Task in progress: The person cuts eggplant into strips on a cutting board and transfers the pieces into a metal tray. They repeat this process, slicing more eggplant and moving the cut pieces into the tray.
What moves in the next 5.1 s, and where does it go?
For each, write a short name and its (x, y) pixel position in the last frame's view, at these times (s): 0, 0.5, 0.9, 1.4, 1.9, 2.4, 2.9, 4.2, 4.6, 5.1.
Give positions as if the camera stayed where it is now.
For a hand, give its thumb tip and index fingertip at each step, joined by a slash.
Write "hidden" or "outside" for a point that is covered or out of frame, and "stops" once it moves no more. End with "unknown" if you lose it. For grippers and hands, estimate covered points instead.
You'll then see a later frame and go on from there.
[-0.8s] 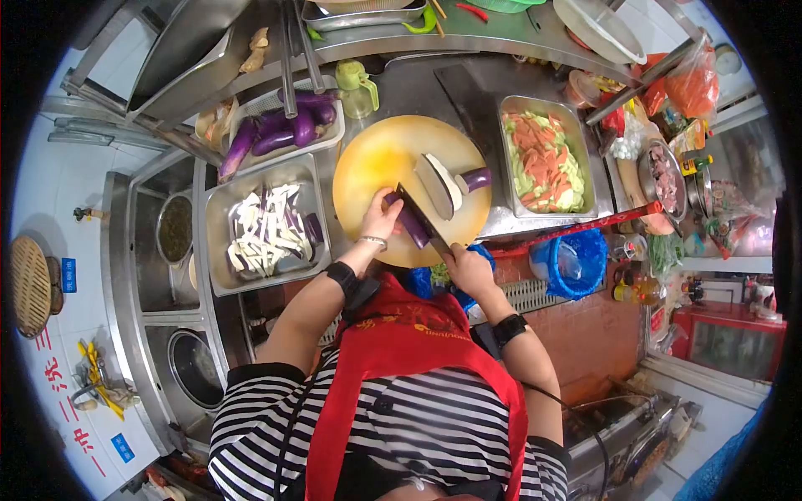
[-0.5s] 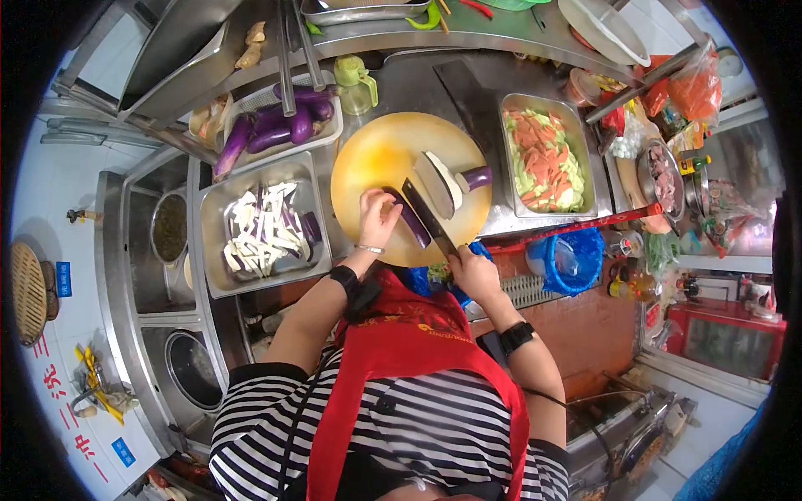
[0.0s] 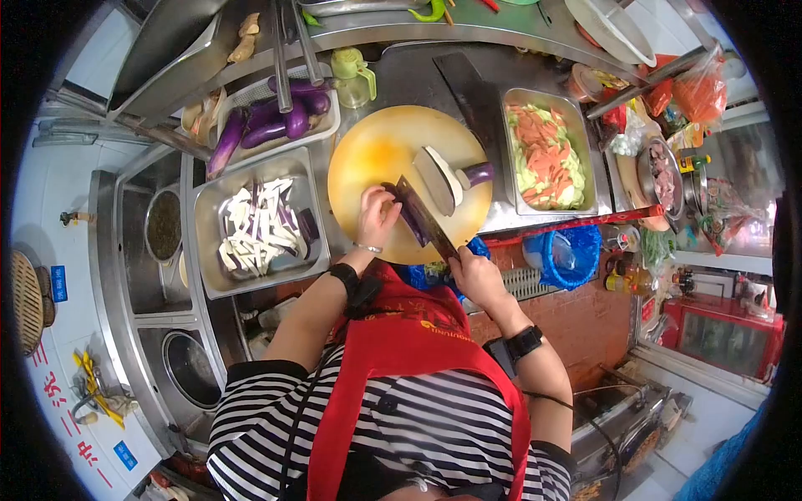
kitchen cleaver: (425, 215) (402, 202) (409, 209) (402, 201) (404, 207) (397, 213) (390, 219) (402, 245) (401, 244) (425, 206)
purple eggplant section: (407, 215) (402, 215) (399, 219) (398, 217) (398, 218) (404, 216) (430, 200) stops
purple-skinned eggplant slab: hidden hidden (420, 199) (420, 199) (420, 199) (420, 199) (420, 199) (426, 200) (420, 188) (402, 221)
left hand: (398, 205)/(391, 197) (396, 206)/(388, 196) (389, 213)/(385, 201) (387, 225)/(387, 220) (388, 225)/(387, 221) (388, 226)/(385, 224) (378, 225)/(374, 220) (422, 204)/(428, 203) (424, 191)/(429, 188) (396, 216)/(374, 195)
right hand: (453, 259)/(463, 261) (423, 241)/(432, 243) (433, 247)/(441, 247) (424, 241)/(434, 242) (426, 246)/(438, 246) (424, 252)/(436, 255) (418, 255)/(429, 252) (423, 272)/(434, 272) (429, 270)/(438, 269) (446, 245)/(456, 247)

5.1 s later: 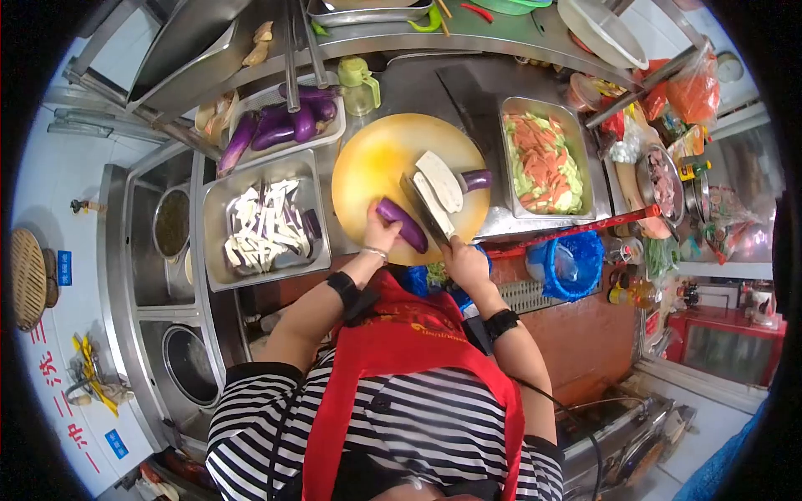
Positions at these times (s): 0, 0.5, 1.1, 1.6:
kitchen cleaver: (424, 208) (408, 209) stops

